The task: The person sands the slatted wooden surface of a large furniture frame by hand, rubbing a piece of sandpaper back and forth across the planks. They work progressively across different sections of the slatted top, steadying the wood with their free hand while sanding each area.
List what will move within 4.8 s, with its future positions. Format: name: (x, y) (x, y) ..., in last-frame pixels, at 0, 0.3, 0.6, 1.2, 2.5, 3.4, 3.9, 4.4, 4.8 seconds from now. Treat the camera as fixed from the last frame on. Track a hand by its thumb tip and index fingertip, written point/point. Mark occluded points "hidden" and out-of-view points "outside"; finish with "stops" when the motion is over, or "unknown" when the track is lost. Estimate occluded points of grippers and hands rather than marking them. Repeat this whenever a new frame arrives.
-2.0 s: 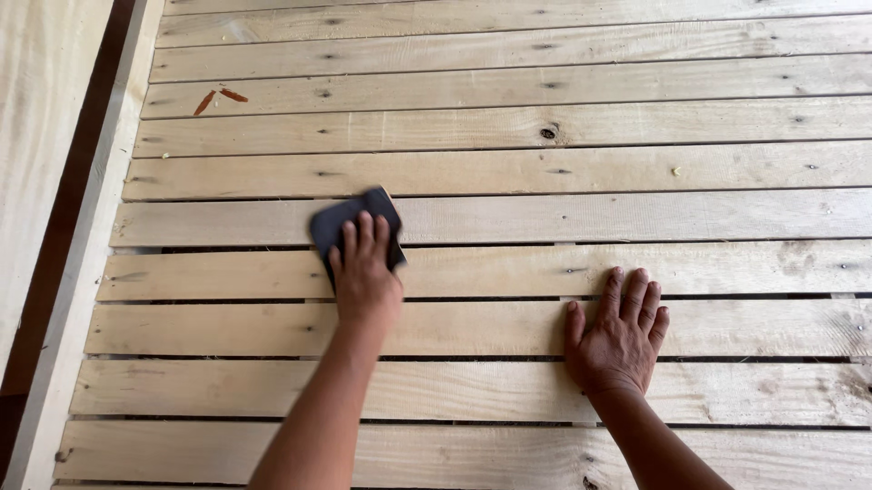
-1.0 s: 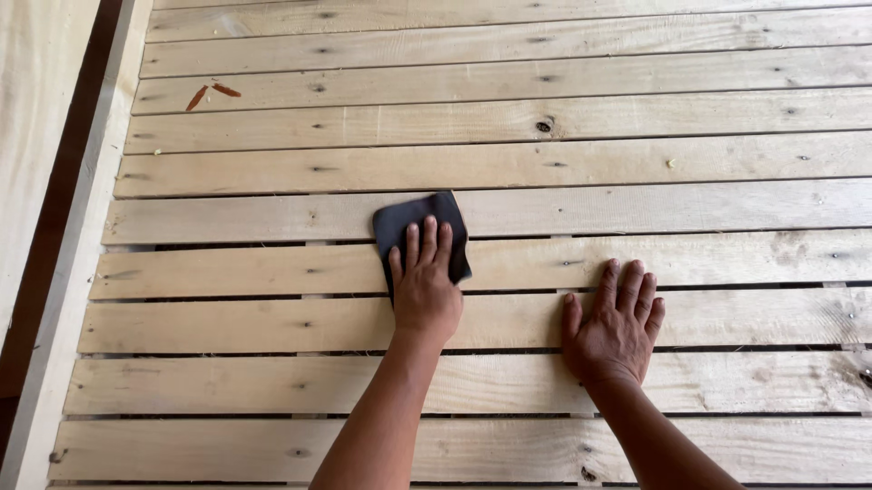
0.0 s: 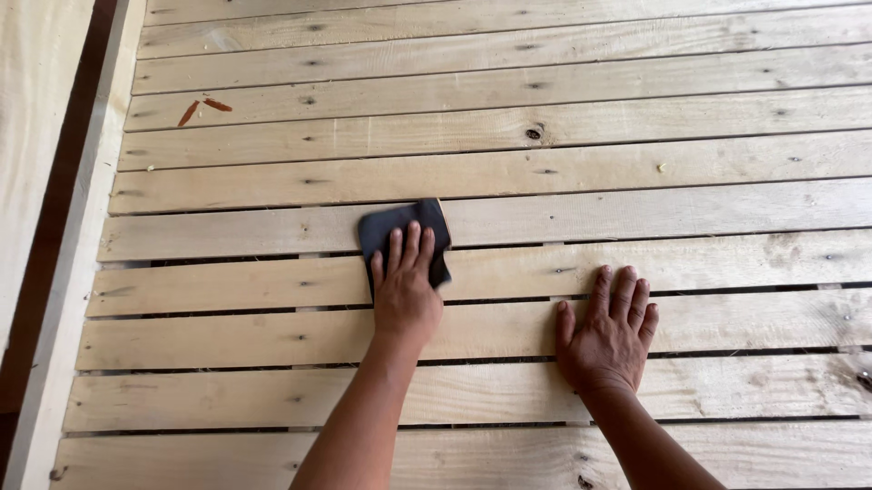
black sandpaper sheet: (405, 246) (392, 229) (377, 201) (400, 218) (402, 250) (479, 247) (516, 250) (473, 255) (445, 247)
left hand: (424, 282)/(425, 230) (420, 263)/(412, 213) (403, 235)/(398, 189) (429, 244)/(421, 196) (430, 278)/(412, 227) (480, 282)/(488, 237) (528, 288)/(531, 238) (488, 281)/(498, 237) (457, 273)/(475, 229)
right hand: (564, 302)/(613, 266) (564, 302)/(613, 266) (566, 300)/(615, 263) (566, 300)/(615, 264) (564, 302)/(613, 265) (567, 298)/(616, 261) (571, 298)/(605, 259) (660, 314)/(699, 276) (659, 312)/(697, 275)

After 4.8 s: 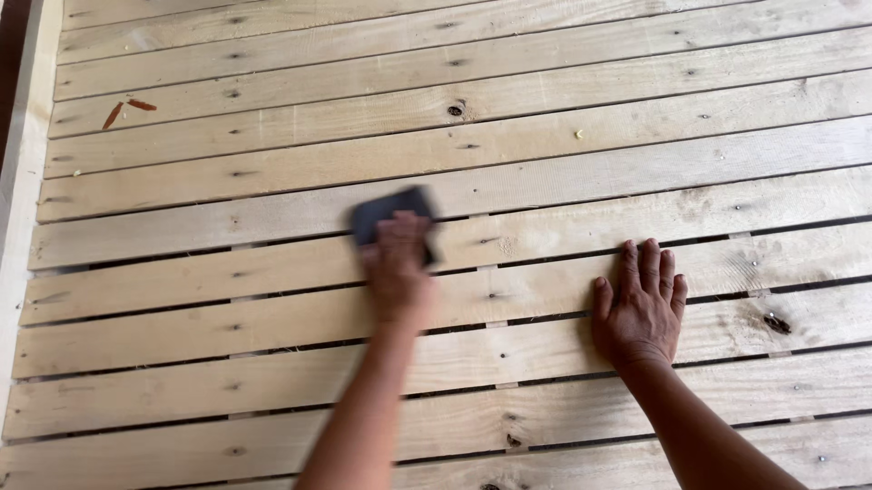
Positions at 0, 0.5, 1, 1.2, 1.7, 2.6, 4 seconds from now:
black sandpaper sheet: (392, 231) (483, 264) (470, 267) (462, 238) (469, 268) (506, 269) (525, 200)
left hand: (407, 257)/(420, 212) (511, 290)/(501, 237) (499, 289)/(482, 239) (493, 275)/(478, 225) (499, 288)/(483, 236) (543, 297)/(520, 248) (546, 225)/(551, 169)
right hand: (602, 278)/(636, 239) (581, 275)/(616, 237) (569, 276)/(603, 239) (571, 280)/(605, 243) (573, 279)/(607, 242) (576, 278)/(611, 240) (664, 253)/(703, 221)

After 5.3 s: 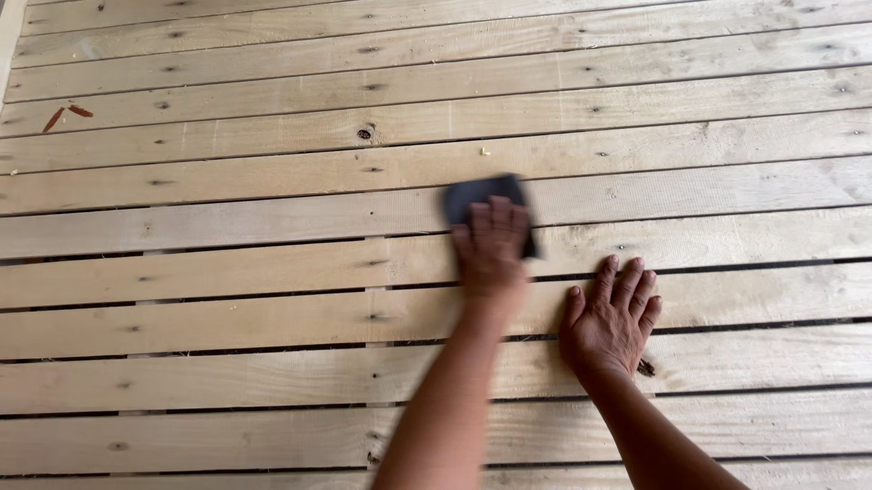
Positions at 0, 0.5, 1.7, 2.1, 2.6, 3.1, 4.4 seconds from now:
black sandpaper sheet: (489, 222) (381, 245) (415, 221) (609, 279) (553, 267) (572, 275) (540, 290)
left hand: (507, 255)/(519, 208) (412, 268)/(402, 224) (454, 243)/(432, 203) (640, 320)/(640, 267) (566, 306)/(584, 250) (574, 323)/(600, 269) (540, 323)/(568, 283)
right hand: (576, 287)/(618, 257) (670, 310)/(717, 288) (657, 316)/(705, 293) (652, 319)/(701, 295) (653, 318)/(702, 294) (659, 314)/(705, 290) (660, 344)/(676, 306)

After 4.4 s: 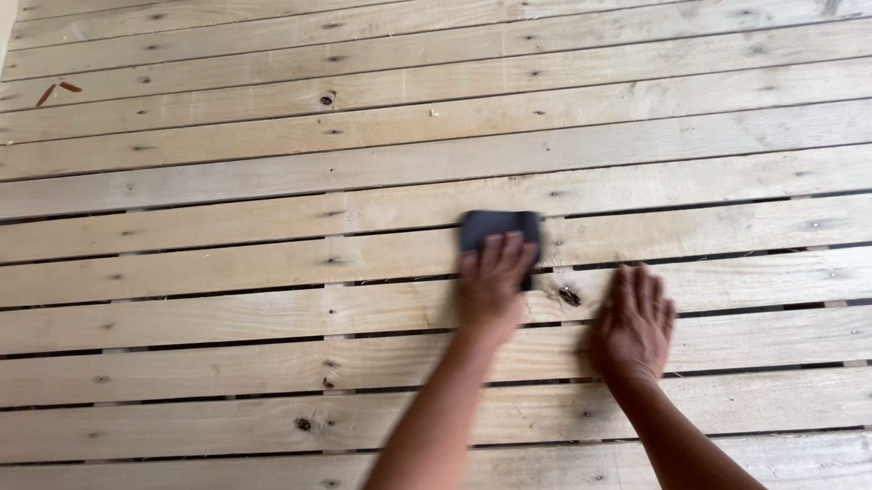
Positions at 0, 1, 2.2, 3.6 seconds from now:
black sandpaper sheet: (500, 252) (531, 273) (509, 293) (510, 269)
left hand: (501, 282)/(525, 244) (548, 310)/(553, 253) (523, 322)/(534, 266) (535, 307)/(531, 254)
right hand: (609, 297)/(626, 263) (618, 299)/(656, 271) stops

